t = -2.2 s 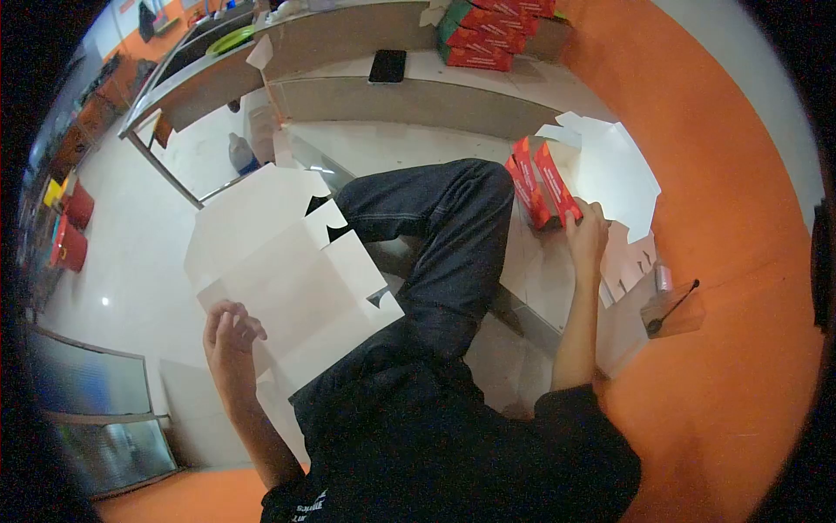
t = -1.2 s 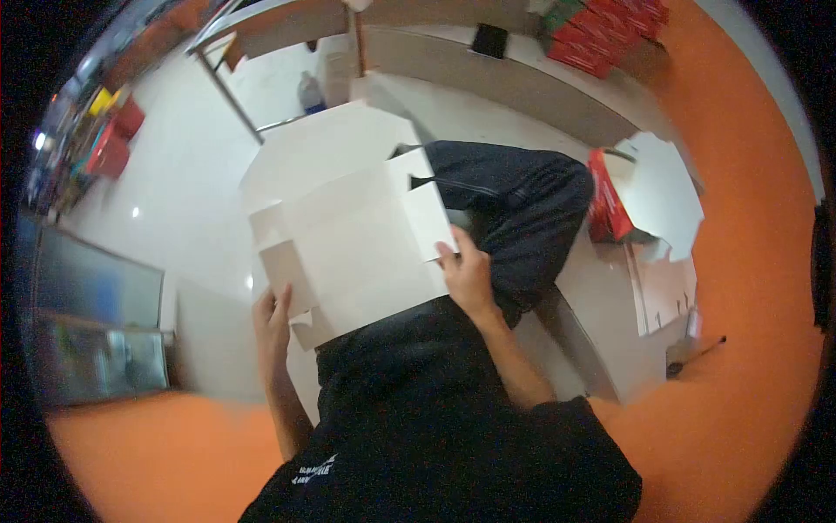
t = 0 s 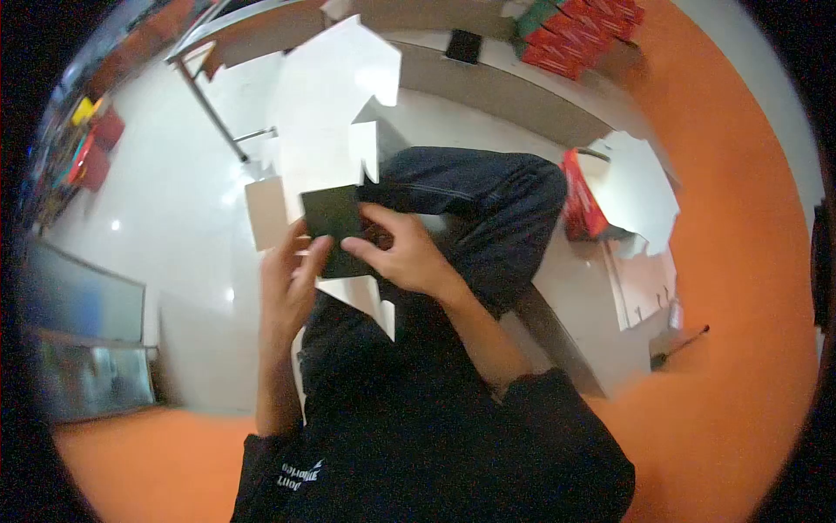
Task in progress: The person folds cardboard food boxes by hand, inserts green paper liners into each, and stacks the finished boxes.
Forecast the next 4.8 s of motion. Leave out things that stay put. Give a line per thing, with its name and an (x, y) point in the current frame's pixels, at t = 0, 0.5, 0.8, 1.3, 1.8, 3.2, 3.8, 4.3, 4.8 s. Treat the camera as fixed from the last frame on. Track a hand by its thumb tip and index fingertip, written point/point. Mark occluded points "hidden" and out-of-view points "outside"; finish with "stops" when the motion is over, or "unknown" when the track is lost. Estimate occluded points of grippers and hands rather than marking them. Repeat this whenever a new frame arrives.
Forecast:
red and green cardboard food box: (329, 190) (275, 204) (246, 207) (294, 180) (335, 224) (347, 217) (307, 174) (311, 195) (288, 214)
left hand: (323, 242)/(318, 223) (271, 219)/(266, 214) (298, 238)/(289, 207) (327, 264)/(326, 233) (307, 264)/(311, 242) (321, 290)/(290, 235) (268, 274)/(280, 262) (303, 249)/(310, 234) (315, 231)/(323, 223)
right hand: (353, 241)/(349, 213) (338, 285)/(333, 257) (358, 258)/(352, 236) (385, 216)/(385, 183) (368, 222)/(355, 168) (405, 286)/(372, 199) (443, 128)/(425, 75) (354, 221)/(354, 199) (363, 234)/(340, 214)

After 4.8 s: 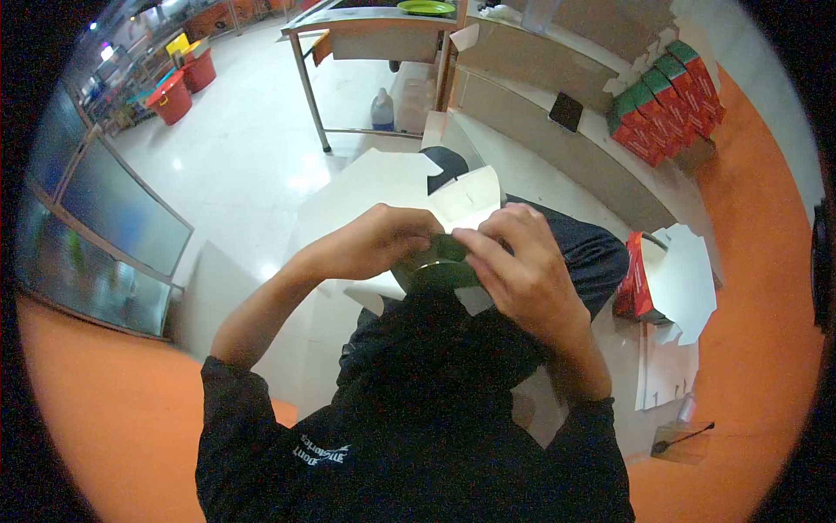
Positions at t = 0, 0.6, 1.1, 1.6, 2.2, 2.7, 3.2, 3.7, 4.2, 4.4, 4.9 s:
red and green cardboard food box: (411, 222) (429, 204) (443, 207) (520, 291) (603, 194) (700, 253) (680, 271) (674, 252) stops
left hand: (427, 244)/(434, 240) (415, 176)/(419, 141) (448, 207)/(452, 174) (457, 247)/(451, 157) (513, 195)/(526, 194) (453, 122)/(463, 129) (486, 120)/(485, 127) (503, 127)/(494, 137) (490, 137)/(486, 137) (499, 134)/(492, 137) (486, 134)/(480, 138)
right hand: (477, 261)/(465, 239) (432, 255)/(451, 223) (467, 235)/(486, 199) (547, 236)/(527, 190) (551, 253)/(573, 229) (682, 279)/(688, 271) (642, 285)/(659, 273) (638, 257)/(649, 255) (649, 362)/(660, 358) stops

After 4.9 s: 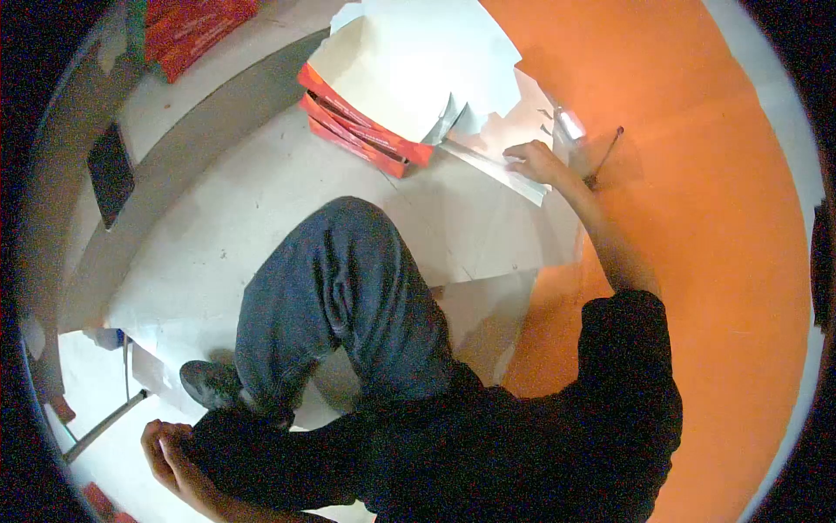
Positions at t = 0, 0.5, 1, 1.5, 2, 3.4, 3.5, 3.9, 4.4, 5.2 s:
bunch of flat cardboard box blanks: (509, 137) (512, 134) (529, 90) (535, 46) hidden (290, 493) (287, 484) stops
left hand: (159, 433)/(160, 422) (160, 426)/(164, 421) (159, 428)/(160, 417) (157, 438)/(158, 426) (175, 468)/(168, 446) (373, 512)/(345, 519) (369, 502)/(341, 508) (361, 503)/(341, 506) (361, 511)/(338, 513) (354, 507)/(337, 501)
right hand: (509, 169)/(506, 154) (518, 167)/(508, 155) (542, 104)/(544, 76) (566, 73)/(567, 66) unknown

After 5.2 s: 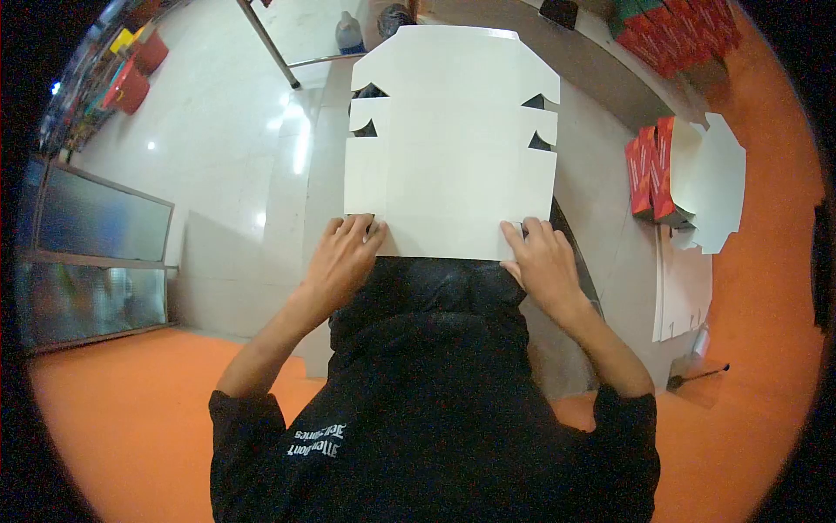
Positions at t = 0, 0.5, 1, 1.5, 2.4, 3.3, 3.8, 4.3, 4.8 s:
bunch of flat cardboard box blanks: (452, 145) (452, 145) (452, 144) (454, 137) (456, 128) (458, 124) (453, 130) (454, 131) (456, 188)
left hand: (367, 251)/(382, 223) (378, 251)/(387, 222) (410, 244)/(412, 223) (409, 208)/(414, 204) (419, 213)/(445, 179) (412, 212)/(442, 182) (397, 220)/(408, 203) (400, 220)/(414, 200) (388, 269)/(379, 253)
right hand: (512, 259)/(508, 224) (475, 251)/(469, 225) (470, 248)/(468, 224) (477, 215)/(470, 204) (481, 217)/(472, 194) (468, 214)/(466, 168) (474, 221)/(470, 210) (474, 223)/(465, 203) (499, 274)/(497, 262)

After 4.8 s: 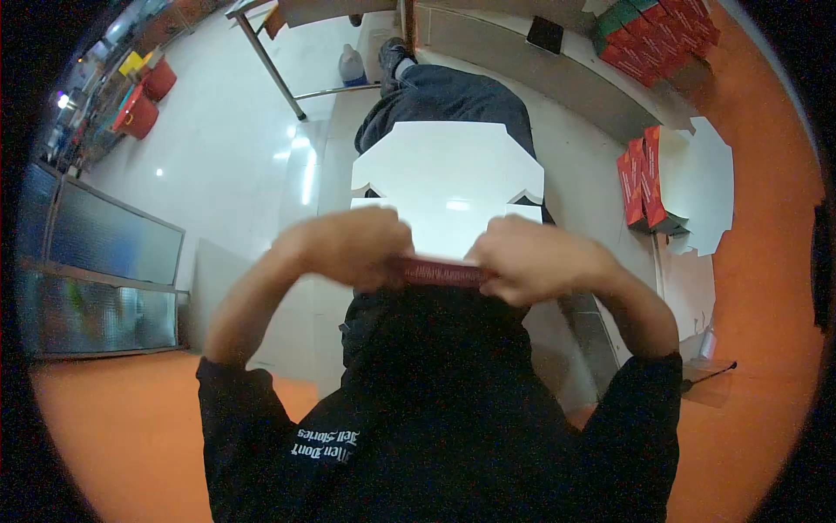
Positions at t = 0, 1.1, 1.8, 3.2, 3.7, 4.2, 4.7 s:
bunch of flat cardboard box blanks: (448, 209) (446, 189) (450, 184) (432, 138) (456, 122) (456, 195) (458, 209)
left hand: (390, 283)/(383, 269) (417, 163)/(423, 128) (431, 238)/(459, 209) (371, 166)/(377, 151) (387, 111)/(364, 114) (410, 174)/(397, 166) (426, 174)/(413, 166)
right hand: (489, 284)/(487, 274) (480, 161)/(469, 152) (471, 205)/(468, 176) (490, 141)/(490, 132) (513, 82)/(508, 83) (483, 162)/(490, 151) (477, 158)/(484, 157)

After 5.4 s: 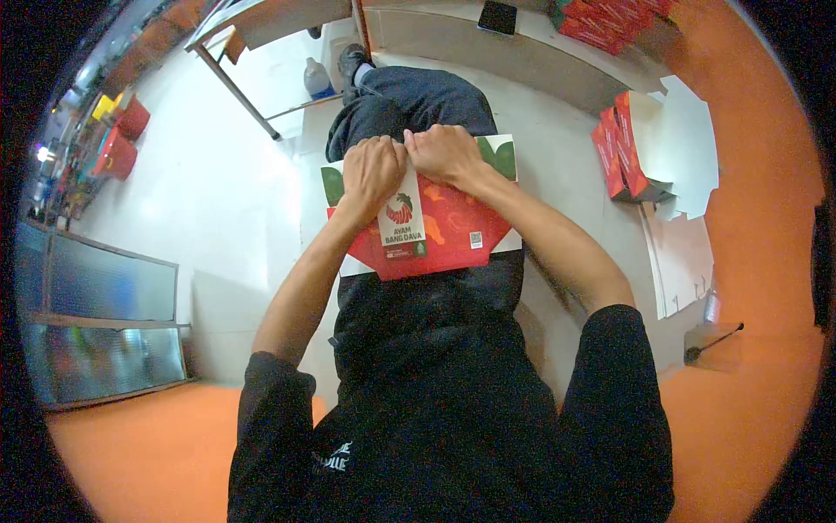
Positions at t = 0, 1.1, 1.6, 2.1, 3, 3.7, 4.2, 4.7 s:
bunch of flat cardboard box blanks: (423, 209) (428, 207) (419, 166) (418, 163) stops
left hand: (397, 143)/(388, 154) (317, 93)/(331, 113) (368, 212)/(332, 186) (370, 208)/(334, 180) (365, 207)/(342, 178) (346, 243)/(346, 178) stops
right hand: (404, 137)/(424, 152) (459, 160)/(454, 138) (426, 62)/(431, 31) (436, 86)/(436, 61) (503, 199)/(513, 154) (507, 232)/(495, 169) (506, 220)/(484, 151) (515, 218)/(480, 151)

